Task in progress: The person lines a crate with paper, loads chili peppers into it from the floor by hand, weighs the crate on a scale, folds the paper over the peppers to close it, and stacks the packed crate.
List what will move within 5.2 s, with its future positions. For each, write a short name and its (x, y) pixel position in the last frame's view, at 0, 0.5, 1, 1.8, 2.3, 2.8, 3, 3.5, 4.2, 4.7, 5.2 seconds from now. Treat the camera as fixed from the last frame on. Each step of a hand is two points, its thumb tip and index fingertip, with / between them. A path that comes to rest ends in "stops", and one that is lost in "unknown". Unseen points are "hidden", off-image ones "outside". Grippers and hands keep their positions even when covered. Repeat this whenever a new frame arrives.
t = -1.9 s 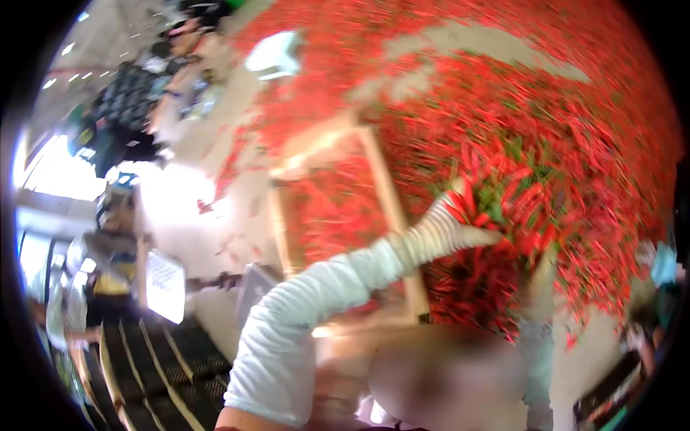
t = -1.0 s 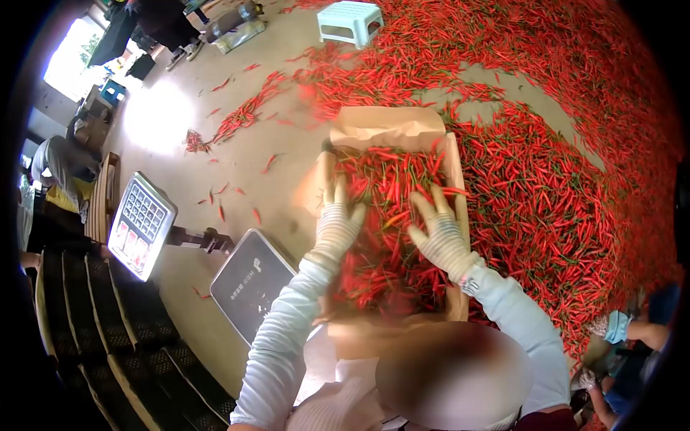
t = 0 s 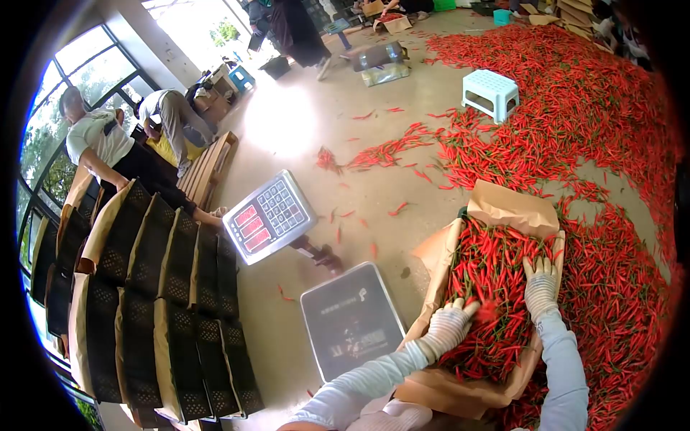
bunch of red chili peppers: hidden hidden hidden hidden hidden hidden hidden hidden (565, 377) (572, 385) (586, 352)
left hand: (468, 329)/(480, 309) (485, 283)/(486, 259) (483, 321)/(489, 292) unknown
right hand: (531, 280)/(526, 260) (511, 284)/(516, 257) (498, 314)/(505, 291) unknown

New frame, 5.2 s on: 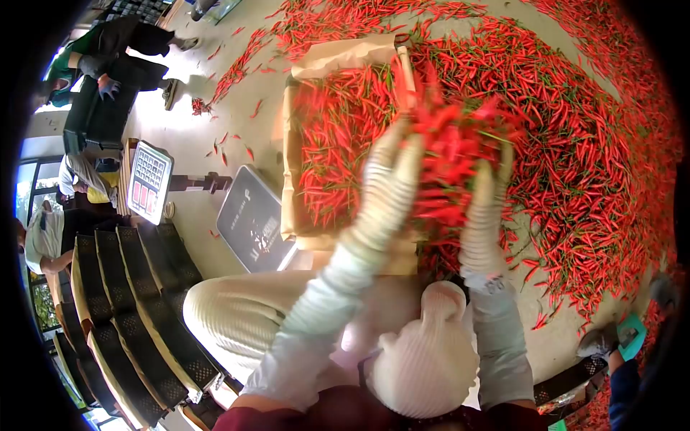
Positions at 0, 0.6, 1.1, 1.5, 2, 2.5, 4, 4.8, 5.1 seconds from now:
bunch of red chili peppers: (453, 156) (348, 166) hidden hidden hidden hidden hidden hidden hidden
bunch of red chili peppers: hidden hidden hidden hidden hidden (479, 242) (353, 110) hidden hidden
left hand: (395, 141)/(386, 123) (334, 182)/(317, 162) (326, 191)/(307, 170) (327, 199)/(306, 183) (327, 199)/(314, 170) (449, 238)/(429, 215) (344, 118)/(330, 109) (463, 112)/(440, 92) (527, 134)/(501, 116)
right hand: (463, 161)/(481, 132) (364, 194)/(359, 166) (385, 201)/(375, 181) (370, 219)/(365, 198) (404, 232)/(406, 211) (502, 249)/(521, 242) (379, 108)/(389, 97) (582, 230)/(577, 232) (580, 191)/(562, 194)

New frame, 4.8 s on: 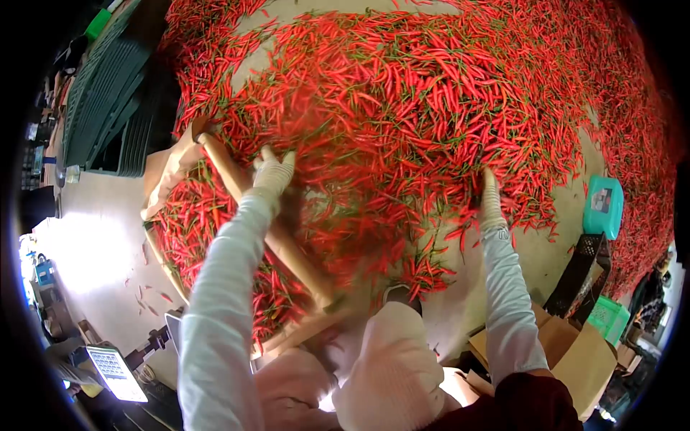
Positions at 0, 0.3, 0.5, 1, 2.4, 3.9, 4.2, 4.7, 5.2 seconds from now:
bunch of red chili peppers: hidden (405, 154) (404, 156) (390, 154) (172, 232) hidden hidden hidden hidden
left hand: (292, 155)/(263, 149) (368, 128)/(335, 125) (379, 132)/(351, 128) (360, 140)/(339, 129) (179, 252)/(159, 233) (252, 322)/(222, 302) (189, 308)/(166, 298) (177, 290)/(162, 278) (237, 314)/(214, 293)
right hand: (488, 170)/(485, 170) (459, 143)/(444, 152) (452, 145)/(429, 143) (449, 153)/(416, 144) (202, 239)/(181, 215) (250, 315)/(233, 291) (197, 206)/(206, 171) (192, 195)/(200, 181) (163, 203)/(167, 198)

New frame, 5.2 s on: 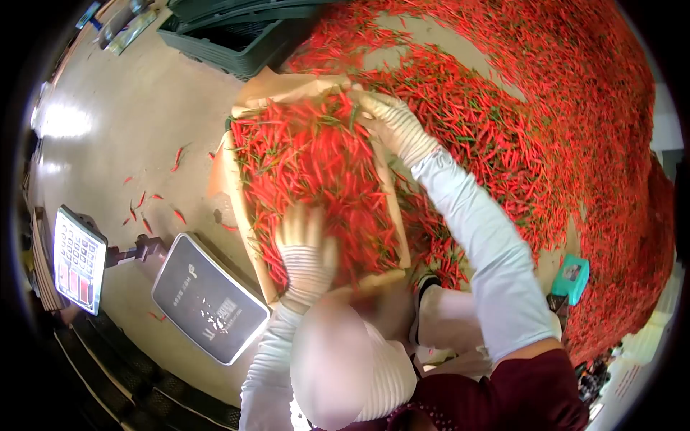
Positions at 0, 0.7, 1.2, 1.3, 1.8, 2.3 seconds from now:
bunch of red chili peppers: hidden hidden hidden (533, 159) (505, 130) (457, 178)
left hand: (331, 241)/(322, 211) (301, 286)/(288, 275) (298, 271)/(289, 261) (300, 269)/(286, 255) (306, 273)/(292, 262) (298, 292)/(291, 286)
right hand: (360, 103)/(350, 102) (516, 262)/(520, 254) (499, 180)/(522, 159) (508, 154)/(533, 135) (510, 148)/(512, 129) (440, 199)/(442, 170)

